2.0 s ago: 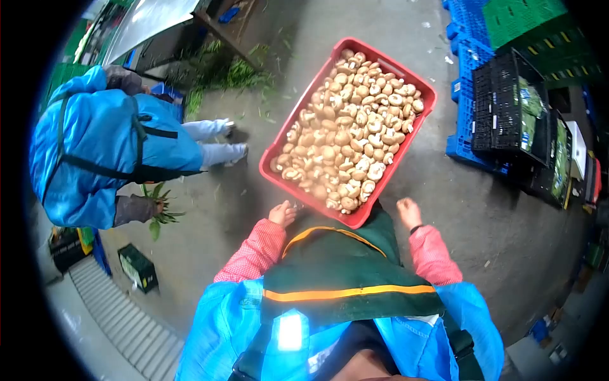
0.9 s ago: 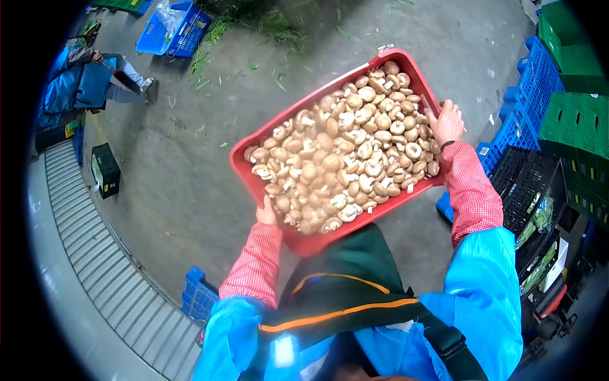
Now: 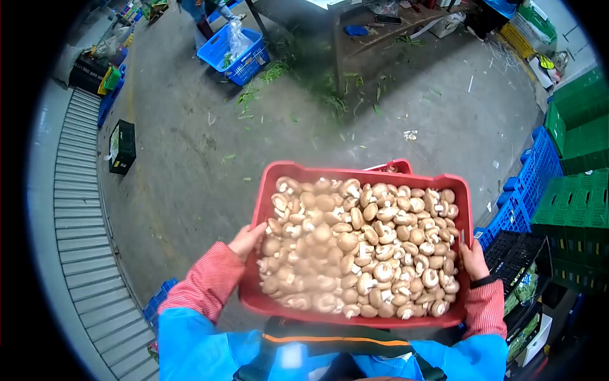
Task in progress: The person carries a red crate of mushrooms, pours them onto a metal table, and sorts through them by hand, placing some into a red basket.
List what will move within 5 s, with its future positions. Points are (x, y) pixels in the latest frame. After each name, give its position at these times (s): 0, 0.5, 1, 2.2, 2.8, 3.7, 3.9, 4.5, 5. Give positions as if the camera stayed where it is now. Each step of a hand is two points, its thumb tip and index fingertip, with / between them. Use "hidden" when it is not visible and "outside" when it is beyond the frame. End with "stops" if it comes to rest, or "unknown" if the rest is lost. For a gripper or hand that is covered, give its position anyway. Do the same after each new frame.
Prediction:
red plastic crate: (357, 246) (322, 221) (232, 159) (279, 82) (317, 60) (351, 52) (356, 51) (357, 58) (346, 57)
brown mushroom: hidden hidden hidden hidden hidden hidden hidden (394, 16) (372, 20)
left hand: (266, 222)/(264, 234) (225, 189)/(225, 194) (136, 180)/(138, 183) (178, 90)/(179, 95) (224, 36)/(224, 43) outside/(258, 0) outside outside outside/(251, 4)
right hand: (461, 243)/(459, 240) (430, 257)/(434, 250) (327, 151)/(332, 149) (390, 86)/(394, 83) (409, 77)/(413, 74) (465, 63)/(474, 68) (468, 59)/(480, 64) (397, 30)/(395, 16) (377, 26)/(383, 21)

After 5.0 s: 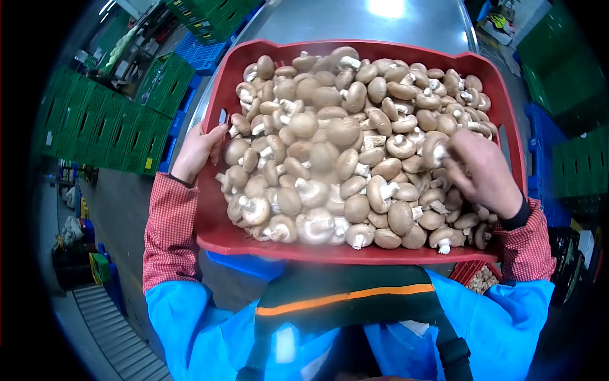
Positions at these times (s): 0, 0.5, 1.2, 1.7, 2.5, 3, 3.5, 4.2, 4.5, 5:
red plastic crate: (360, 152) (348, 160) (356, 147) (362, 148) (368, 143) (364, 148) (363, 153) stops
brown mushroom: (436, 150) (464, 139) (471, 134) (474, 141) (482, 138) (478, 145) (474, 152) (475, 154) (472, 154) (480, 147)
left hand: (225, 124)/(220, 135) (226, 130)/(222, 139) (221, 124)/(220, 136) (217, 126)/(218, 137) (213, 128)/(214, 136) (213, 127)/(212, 143) (214, 129)/(211, 149) (214, 128)/(211, 146) (214, 128)/(213, 145) (216, 130)/(216, 143)
right hand: (447, 163)/(454, 153) (472, 155)/(480, 149) (478, 147)/(488, 140) (482, 153)/(493, 147) (485, 148)/(501, 144) (481, 156)/(498, 151) (481, 161)/(496, 157) (482, 164)/(496, 159) (480, 167)/(495, 160) (483, 164)/(489, 140)

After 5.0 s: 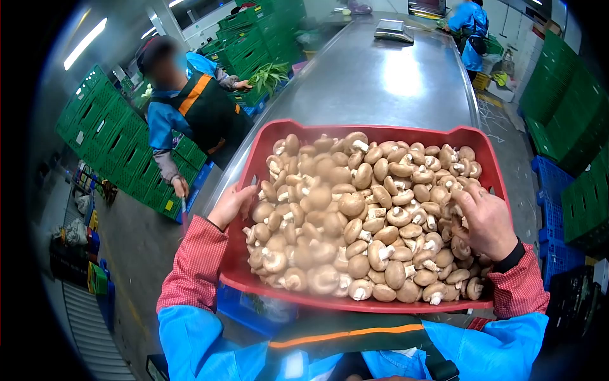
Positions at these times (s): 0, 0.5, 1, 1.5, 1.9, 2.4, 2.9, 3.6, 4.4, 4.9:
red plastic crate: (364, 217) (349, 241) (352, 240) (363, 236) (356, 244) (378, 170) (372, 171) (382, 217) stops
brown mushroom: (453, 206) (484, 266) (406, 314) (411, 326) (420, 325) hidden hidden (322, 205) (323, 361) hidden
left hand: (254, 185)/(253, 195) (244, 234)/(234, 214) (287, 315)/(275, 305) (290, 309)/(273, 307) (283, 308)/(257, 303) (316, 90)/(299, 86) (317, 184)/(315, 162) (296, 324)/(297, 317) outside outside
right hand: (458, 218)/(459, 199) (493, 266)/(489, 241) (408, 315)/(412, 306) (415, 318)/(422, 310) (419, 326)/(437, 306) (441, 70)/(447, 75) (423, 81)/(432, 81) (318, 212)/(318, 195) (322, 366)/(323, 359) (281, 346)/(285, 341)

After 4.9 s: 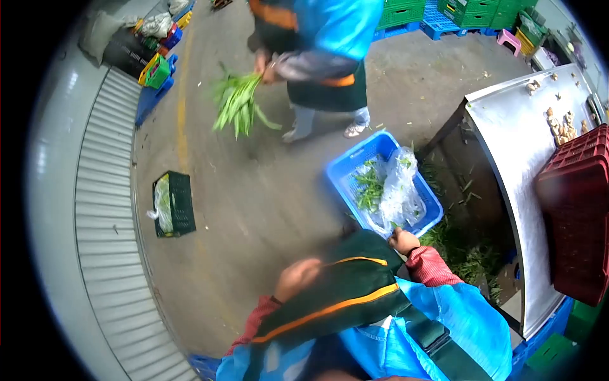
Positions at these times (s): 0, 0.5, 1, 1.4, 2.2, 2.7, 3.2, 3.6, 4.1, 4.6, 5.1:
red plastic crate: (577, 214) (577, 214) (577, 214) (577, 214) (577, 214) (577, 214) (577, 214) (585, 203) (592, 180) (603, 133) (604, 134)
brown mushroom: hidden hidden hidden hidden hidden (513, 83) (567, 198) hidden hidden hidden hidden
left hand: (316, 273)/(317, 263) (278, 204)/(279, 198) (276, 161)/(278, 156) (309, 95)/(313, 95) (441, 18)/(439, 25) (501, 36)/(501, 43) (573, 115)/(579, 124) (577, 137)/(579, 143) (576, 116)/(577, 122) (585, 96)/(583, 105) (591, 112)/(587, 121)
right hand: (389, 238)/(395, 234) (367, 197)/(375, 196) (378, 203)/(384, 208) (377, 142)/(383, 148) (431, 18)/(439, 23) (513, 79)/(515, 85) (573, 194)/(569, 214) (568, 193)/(563, 220) (592, 142)/(592, 184) unknown

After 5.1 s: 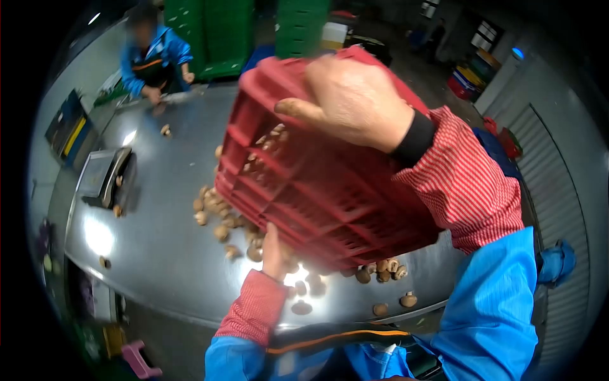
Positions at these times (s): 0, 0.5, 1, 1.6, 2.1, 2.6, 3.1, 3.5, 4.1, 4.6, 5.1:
red plastic crate: (328, 167) (306, 146) (302, 160) (276, 154) (281, 168) (250, 157) (243, 148) (254, 118) (331, 145) (461, 323) (421, 274)
left hand: (269, 220)/(286, 219) (221, 181)/(234, 186) (218, 183)/(224, 189) (228, 172)/(229, 178) (229, 168)/(229, 173) (226, 165)/(225, 168) (225, 164)/(224, 166) (243, 143)/(244, 143) (269, 77)/(283, 79) (465, 269)/(472, 256) (365, 280)/(367, 277)
right hand: (289, 106)/(323, 85) (424, 114)/(433, 119) (429, 114)/(433, 124) (395, 54)/(404, 68) (418, 64)/(419, 74) (402, 72)/(403, 75) (416, 83)/(411, 86) (412, 93)/(410, 90) (449, 333)/(446, 319) outside outside

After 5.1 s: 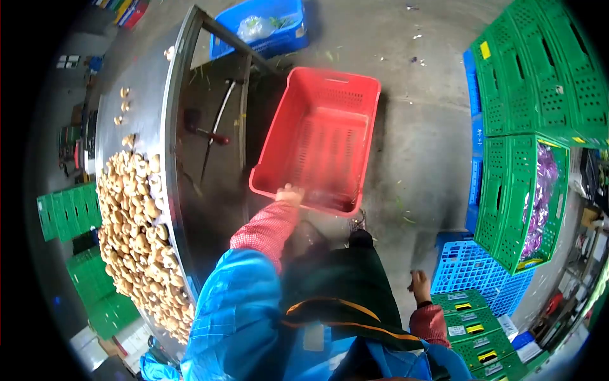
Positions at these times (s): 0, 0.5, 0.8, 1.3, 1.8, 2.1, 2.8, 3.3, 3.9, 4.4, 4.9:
red plastic crate: (319, 141) (317, 242) stops
brown mushroom: hidden hidden hidden hidden hidden (235, 338) (230, 339) (227, 344) (214, 340) (203, 335) (213, 296)
brown mushroom: hidden hidden hidden hidden hidden hidden hidden hidden hidden (180, 300) (181, 321)
left hand: (298, 197)/(296, 193) (301, 184)/(294, 187) (304, 266)/(299, 258) (340, 340)/(346, 331) (283, 363)/(290, 359) (262, 367)/(260, 365) (225, 356)/(217, 354) (220, 359)/(213, 358) (194, 311)/(188, 308) (188, 305)/(176, 299) (185, 321)/(176, 318)
right hand: (411, 275)/(408, 273) (410, 291)/(411, 291) (409, 272)/(414, 269) (386, 298)/(394, 284) (288, 335)/(290, 327) (234, 337)/(224, 331) (232, 340)/(224, 336) (223, 343)/(224, 339) (194, 316)/(190, 312) (204, 339)/(200, 330) (218, 303)/(209, 288)

